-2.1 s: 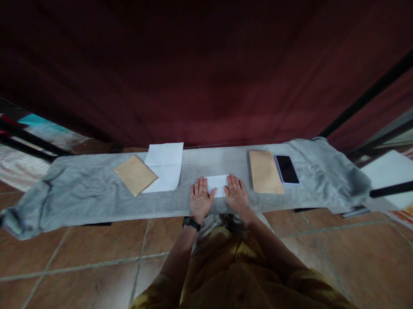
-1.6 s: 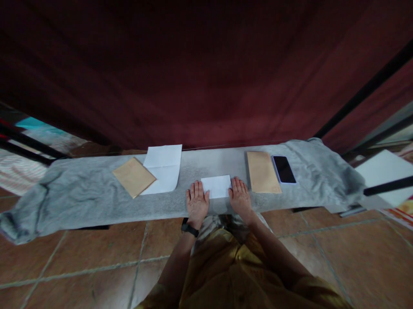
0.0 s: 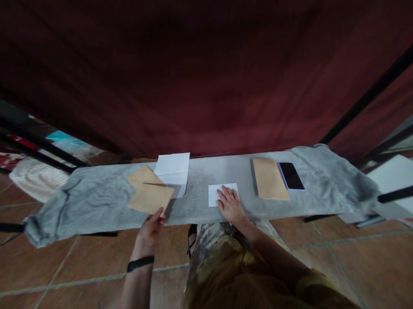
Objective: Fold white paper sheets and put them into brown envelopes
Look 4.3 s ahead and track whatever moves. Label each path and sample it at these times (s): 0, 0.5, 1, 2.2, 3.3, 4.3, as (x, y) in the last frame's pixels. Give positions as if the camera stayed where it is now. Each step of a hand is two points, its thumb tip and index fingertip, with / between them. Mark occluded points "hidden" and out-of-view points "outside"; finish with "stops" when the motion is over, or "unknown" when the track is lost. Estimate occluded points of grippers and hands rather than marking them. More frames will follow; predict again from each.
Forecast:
brown envelope: (158, 189) (200, 203) (209, 205) (217, 217) (213, 212) (199, 218)
right hand: (220, 202)/(218, 192) (221, 208)/(215, 207) (230, 206)/(224, 205) (238, 212)/(239, 217) (240, 202)/(234, 202) unknown

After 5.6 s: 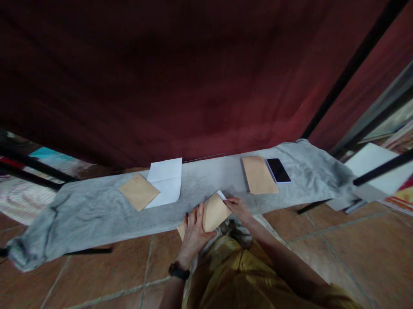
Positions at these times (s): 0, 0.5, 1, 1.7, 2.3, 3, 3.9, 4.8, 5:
brown envelope: (205, 218) (205, 218) (204, 214) (210, 190) stops
left hand: (211, 230)/(201, 204) (210, 229)/(205, 205) (210, 225)/(205, 204) (214, 203)/(208, 195) (212, 202)/(211, 191) (217, 182)/(215, 174) (212, 207)/(217, 199) (209, 209)/(210, 198) (209, 209)/(210, 198)

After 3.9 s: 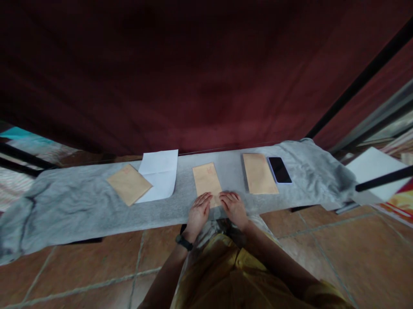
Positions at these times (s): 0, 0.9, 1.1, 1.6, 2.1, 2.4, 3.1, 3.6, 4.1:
brown envelope: (208, 185) (207, 185) (208, 186) (208, 186) (207, 185) (208, 185) (207, 185) (216, 180) (213, 184)
left hand: (209, 205)/(214, 198) (205, 207)/(207, 195) (205, 207)/(207, 195) (205, 207)/(207, 195) (206, 206)/(207, 195) (206, 205)/(204, 194) (205, 197)/(201, 192) (216, 198)/(209, 189) (212, 199)/(211, 189)
right hand: (222, 203)/(217, 200) (211, 197)/(207, 189) (207, 185)/(203, 177) (204, 181)/(202, 172) (206, 196)/(202, 186) (212, 213)/(207, 201) (210, 211)/(209, 196) (225, 191)/(216, 195) (222, 210)/(219, 198)

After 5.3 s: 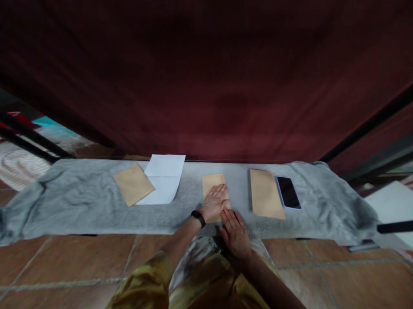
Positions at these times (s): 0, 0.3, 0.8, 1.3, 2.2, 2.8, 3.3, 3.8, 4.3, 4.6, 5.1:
left hand: (227, 201)/(228, 189) (226, 208)/(228, 196) (229, 232)/(230, 213) (228, 242)/(228, 226) (228, 240)/(231, 223) (223, 236)/(226, 223) (223, 201)/(222, 190) (220, 188)/(214, 178) (215, 210)/(216, 197) (219, 219)/(223, 204) (213, 220)/(210, 205)
right hand: (222, 229)/(220, 213) (227, 225)/(223, 215) (228, 224)/(227, 210) (223, 215)/(216, 206) (218, 197)/(217, 188) (226, 219)/(222, 207) (228, 229)/(221, 218) (227, 227)/(223, 214) (226, 217)/(221, 207) (218, 214)/(216, 202) (223, 219)/(225, 204)

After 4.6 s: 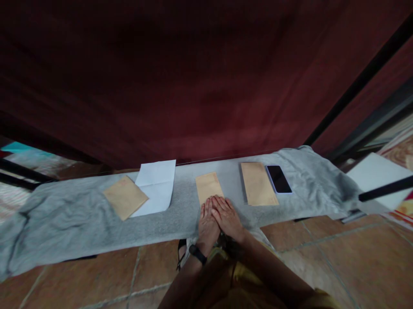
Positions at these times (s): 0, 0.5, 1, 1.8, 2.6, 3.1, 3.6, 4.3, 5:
brown envelope: (211, 195) (210, 194) (211, 195) (210, 195) (211, 195) (211, 195) (214, 193) (257, 183) (259, 185)
left hand: (217, 216)/(219, 201) (210, 218)/(206, 204) (207, 219)/(203, 204) (220, 226)/(221, 211) (218, 226)/(217, 211) (216, 225)/(215, 210) (216, 226)/(214, 210) (216, 226)/(215, 212) (165, 208)/(165, 201)
right hand: (214, 212)/(211, 200) (220, 215)/(220, 201) (224, 214)/(223, 201) (212, 193)/(212, 185) (227, 225)/(223, 212) (227, 211)/(226, 205) (231, 203)/(231, 200) (275, 196)/(273, 196) (253, 206)/(249, 199)

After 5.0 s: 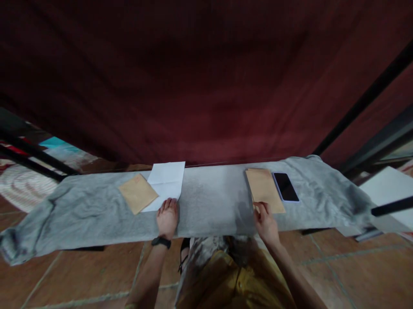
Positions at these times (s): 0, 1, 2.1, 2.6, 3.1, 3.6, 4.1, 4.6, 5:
creased white paper sheet: (165, 185) (216, 197) (215, 196) (216, 195) (217, 195) (217, 195) (215, 196) stops
left hand: (173, 207)/(174, 200) (220, 229)/(218, 212) (218, 208)/(216, 197) (207, 205)/(202, 194) (205, 207)/(203, 194) (207, 205)/(202, 194) (220, 195)/(219, 186) (216, 182)/(213, 174) (205, 180)/(199, 173)
right hand: (259, 212)/(255, 205) (234, 210)/(231, 201) (226, 211)/(227, 199) (224, 205)/(228, 195) (208, 200)/(209, 192) (223, 198)/(225, 188) stops

